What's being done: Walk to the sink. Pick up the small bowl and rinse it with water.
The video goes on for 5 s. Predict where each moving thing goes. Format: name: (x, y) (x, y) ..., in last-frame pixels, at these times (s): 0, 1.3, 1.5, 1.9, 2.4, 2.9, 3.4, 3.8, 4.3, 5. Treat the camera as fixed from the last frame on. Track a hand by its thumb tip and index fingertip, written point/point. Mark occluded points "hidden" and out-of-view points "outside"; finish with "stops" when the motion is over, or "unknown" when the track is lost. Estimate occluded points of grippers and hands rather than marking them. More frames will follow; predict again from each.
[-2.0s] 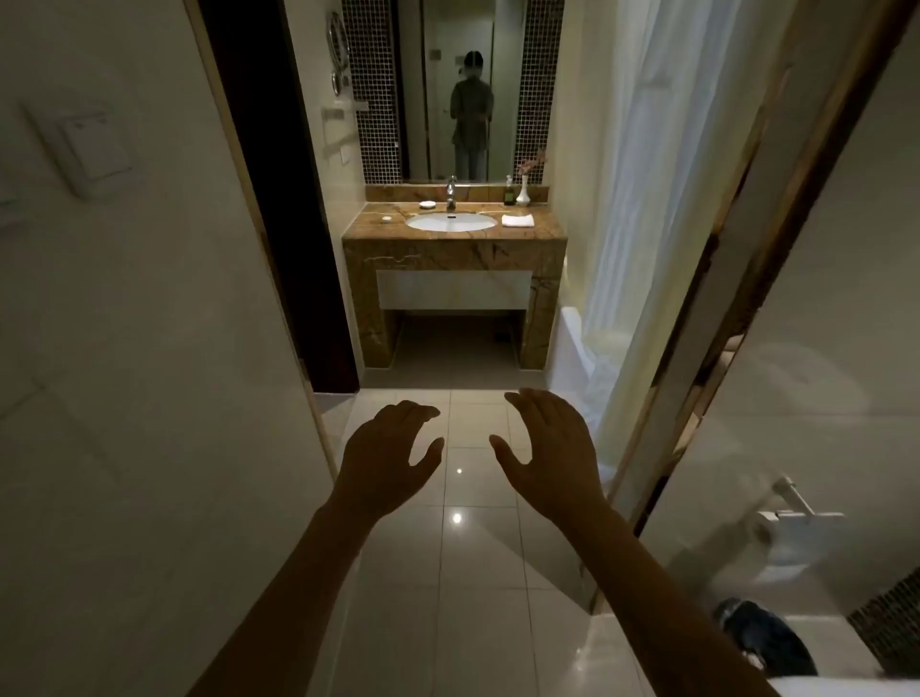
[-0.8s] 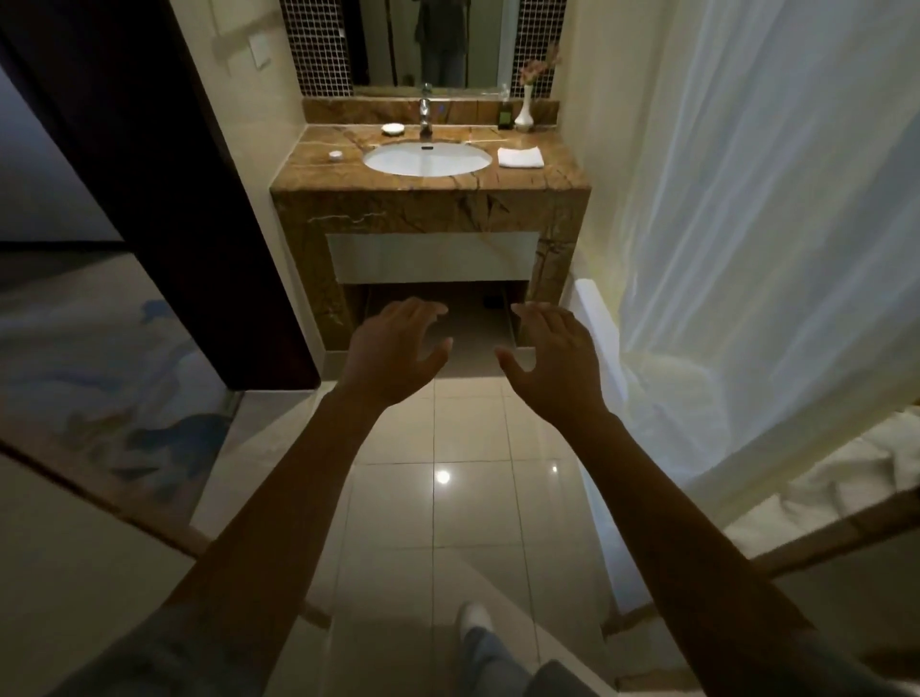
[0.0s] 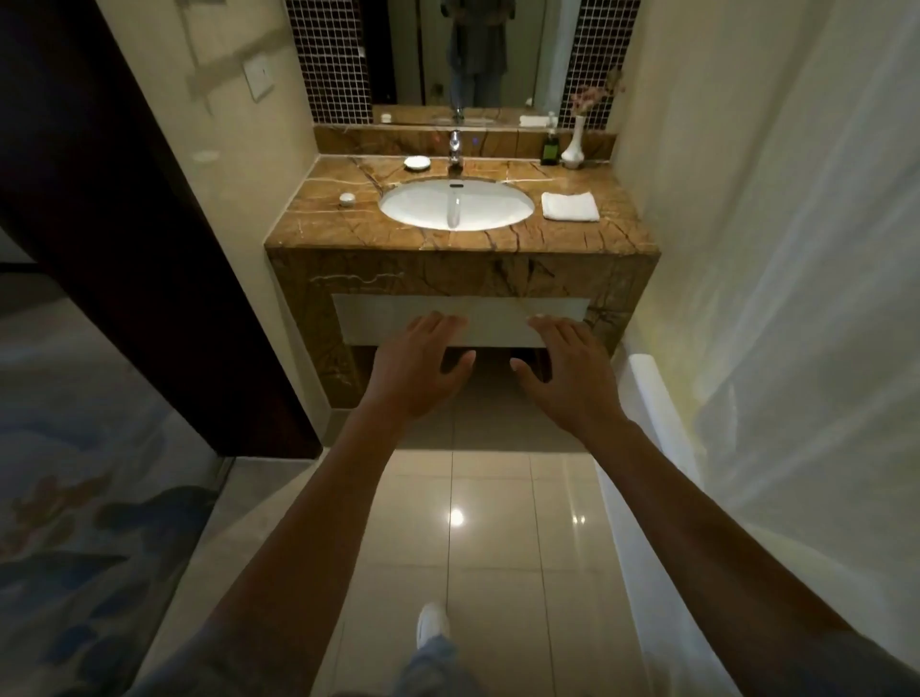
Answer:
small white bowl: (417, 162) (417, 162) (417, 162) (417, 162) (417, 162) (417, 162) (417, 162) (417, 162) (417, 165) (431, 184)
left hand: (473, 355)/(461, 321) (468, 172)/(465, 160) (459, 166)/(455, 157) (429, 152)/(427, 147) (419, 156)/(417, 153) (431, 155)/(428, 152) (431, 165)/(428, 163) (408, 158)/(406, 164) (403, 163)/(400, 172) (417, 178)/(414, 187)
right hand: (514, 359)/(532, 321) (498, 187)/(504, 172) (484, 180)/(491, 167) (449, 168)/(455, 159) (447, 168)/(451, 155) (455, 166)/(458, 156) (450, 177)/(453, 172) (428, 162)/(429, 164) (428, 164)/(428, 167) (442, 191)/(445, 190)

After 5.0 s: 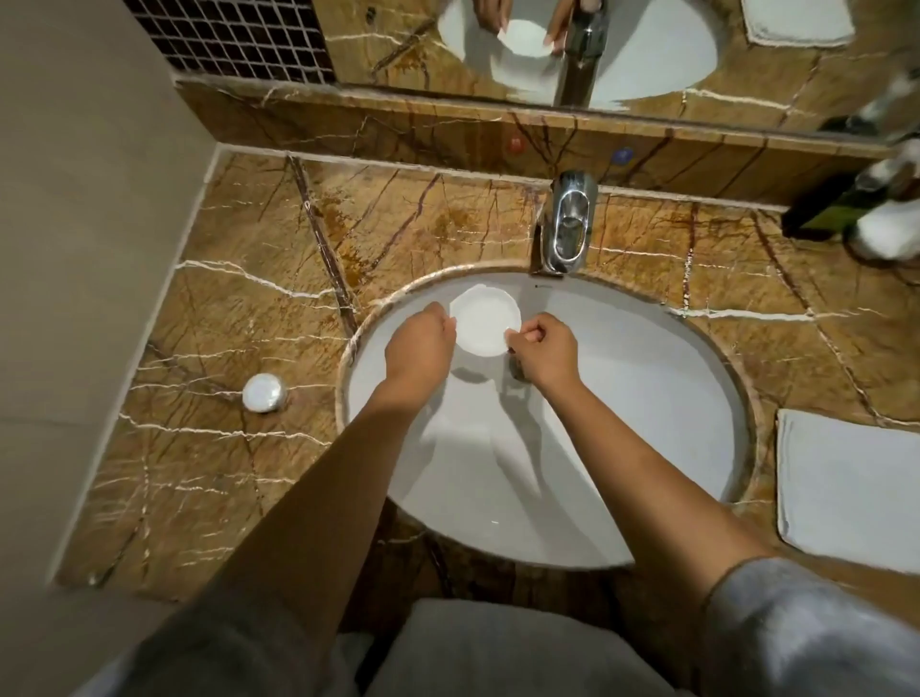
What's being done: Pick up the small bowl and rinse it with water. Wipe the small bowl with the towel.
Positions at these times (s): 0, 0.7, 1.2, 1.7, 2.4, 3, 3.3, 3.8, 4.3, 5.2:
small white bowl: (484, 319) (565, 380) (582, 376) (648, 388) (718, 411) (735, 418) (727, 417) (654, 401) (643, 403) (586, 400)
white hand towel: (854, 489) (854, 489) (854, 489) (854, 489) (880, 490) (887, 473) (876, 457) (681, 403) (710, 412) (611, 396)
left hand: (447, 313)/(440, 327) (533, 382)/(536, 369) (555, 361)/(566, 375) (625, 375)/(622, 377) (701, 396)/(685, 399) (719, 403)/(701, 399) (707, 400)/(702, 399) (645, 386)/(657, 387) (625, 385)/(636, 390) (569, 384)/(584, 382)
right hand: (511, 335)/(520, 337) (594, 386)/(609, 393) (609, 385)/(617, 408) (796, 463)/(820, 446) (900, 488)/outside (860, 491)/(911, 469) (909, 475)/(899, 424) (674, 446)/(673, 400) (703, 435)/(708, 391) (614, 445)/(602, 401)

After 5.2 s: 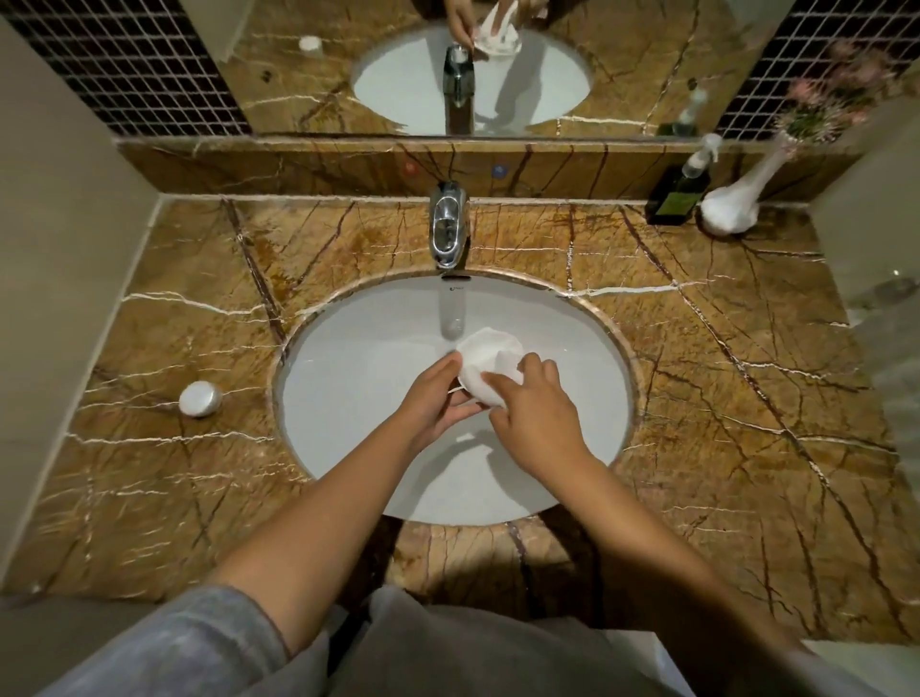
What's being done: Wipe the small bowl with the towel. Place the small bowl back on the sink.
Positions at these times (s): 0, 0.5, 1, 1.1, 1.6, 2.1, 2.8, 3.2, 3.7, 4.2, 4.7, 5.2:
small white bowl: (482, 371) (489, 360) (500, 359) (499, 352) (494, 355) (479, 363) (508, 365) (585, 375) (545, 362) (391, 325) (367, 242) (367, 235)
white hand towel: (493, 361) (522, 356) (557, 346) (548, 363) (530, 341) (492, 344) (667, 375) (713, 409) (737, 439) stops
left hand: (462, 356)/(480, 357) (465, 351)/(482, 348) (468, 348)/(481, 346) (469, 344)/(484, 341) (469, 341)/(485, 341) (463, 342)/(482, 341) (483, 360)/(488, 358) (560, 367)/(565, 368) (523, 341)/(530, 345) (353, 329)/(360, 329) (334, 242)/(339, 241) (333, 234)/(340, 235)
right hand: (497, 400)/(488, 366) (523, 383)/(521, 343) (564, 342)/(555, 327) (554, 351)/(542, 349) (531, 361)/(526, 327) (508, 409)/(484, 374) (671, 401)/(681, 368) (705, 428)/(735, 404) (580, 368)/(580, 368) (424, 325)/(417, 329) (392, 243)/(389, 252) (387, 233)/(389, 243)

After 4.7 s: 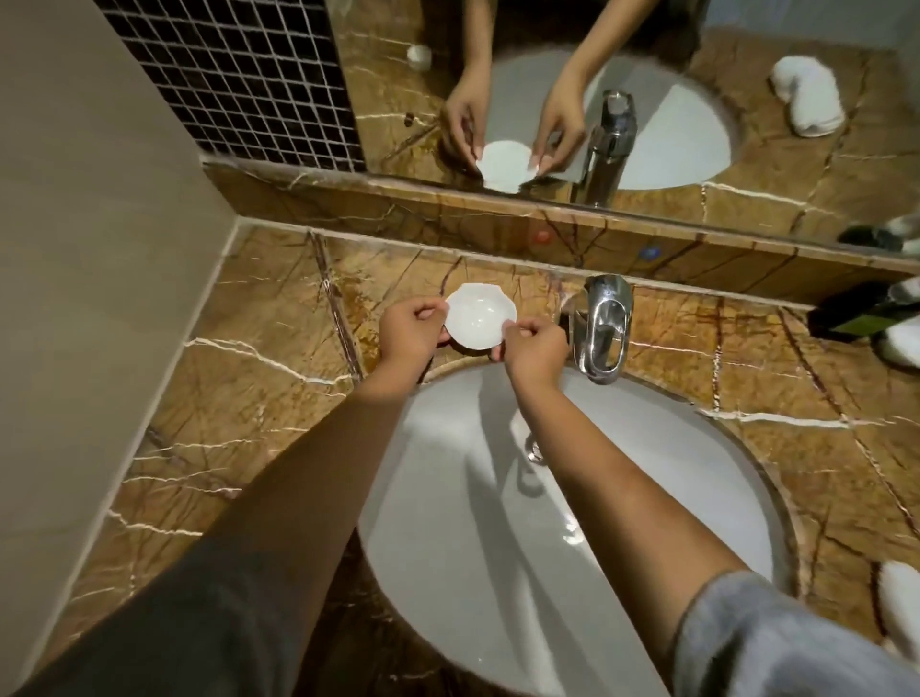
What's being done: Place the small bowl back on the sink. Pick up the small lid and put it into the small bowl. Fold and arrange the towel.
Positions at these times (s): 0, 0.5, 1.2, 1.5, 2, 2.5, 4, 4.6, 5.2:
white hand towel: (901, 606) (901, 606) (901, 606) (901, 606) (901, 606) (901, 606) (901, 606) (901, 606) (857, 615)
small round white lid: (270, 494) (270, 494) (270, 494) (264, 496) (265, 494) (371, 368) (478, 301) stops
left hand: (441, 309)/(444, 307) (437, 297)/(444, 297) (223, 430)/(234, 418) (170, 527)/(184, 513) (176, 534)/(193, 519) (305, 401)/(303, 386) (472, 407)/(468, 395) (863, 609)/(845, 592) (915, 637)/outside
right hand: (512, 324)/(507, 333) (505, 308)/(503, 318) (333, 417)/(343, 389) (248, 527)/(257, 476) (266, 516)/(256, 481) (355, 385)/(364, 350) (509, 421)/(515, 406) (899, 632)/(917, 611) outside

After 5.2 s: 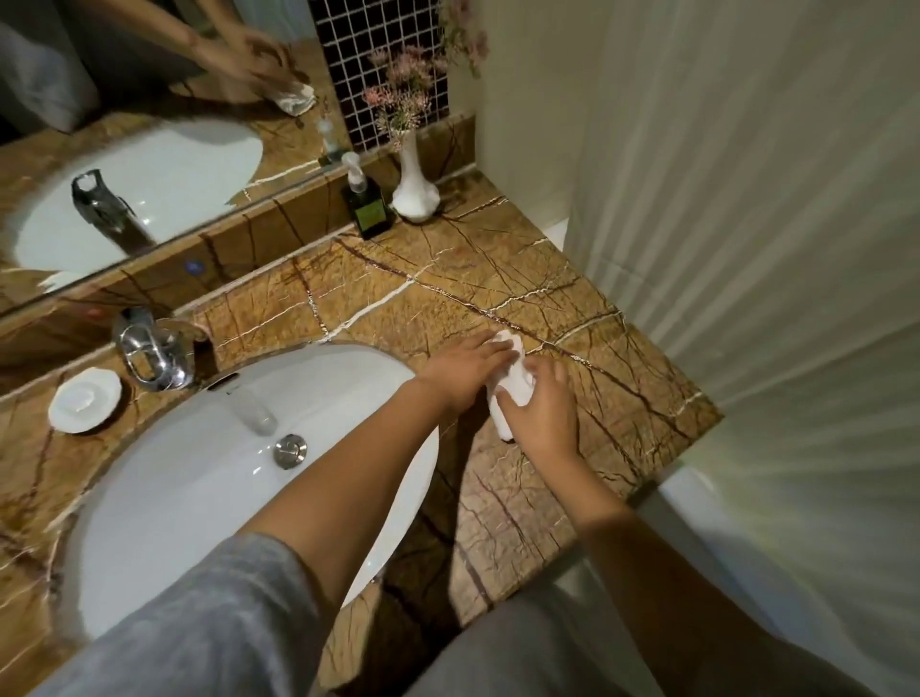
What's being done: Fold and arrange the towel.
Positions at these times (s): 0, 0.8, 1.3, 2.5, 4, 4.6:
white hand towel: (512, 384) (498, 379) (501, 386) (465, 267) (494, 367) (496, 368)
left hand: (480, 377)/(516, 343) (473, 371)/(485, 347) (487, 339)/(507, 319) (427, 287)/(429, 267) (478, 382)/(455, 341) (422, 384)/(405, 355)
right hand: (500, 387)/(522, 367) (496, 390)/(513, 371) (518, 378)/(523, 384) (508, 257)/(496, 252) (483, 356)/(481, 321) (465, 349)/(473, 325)

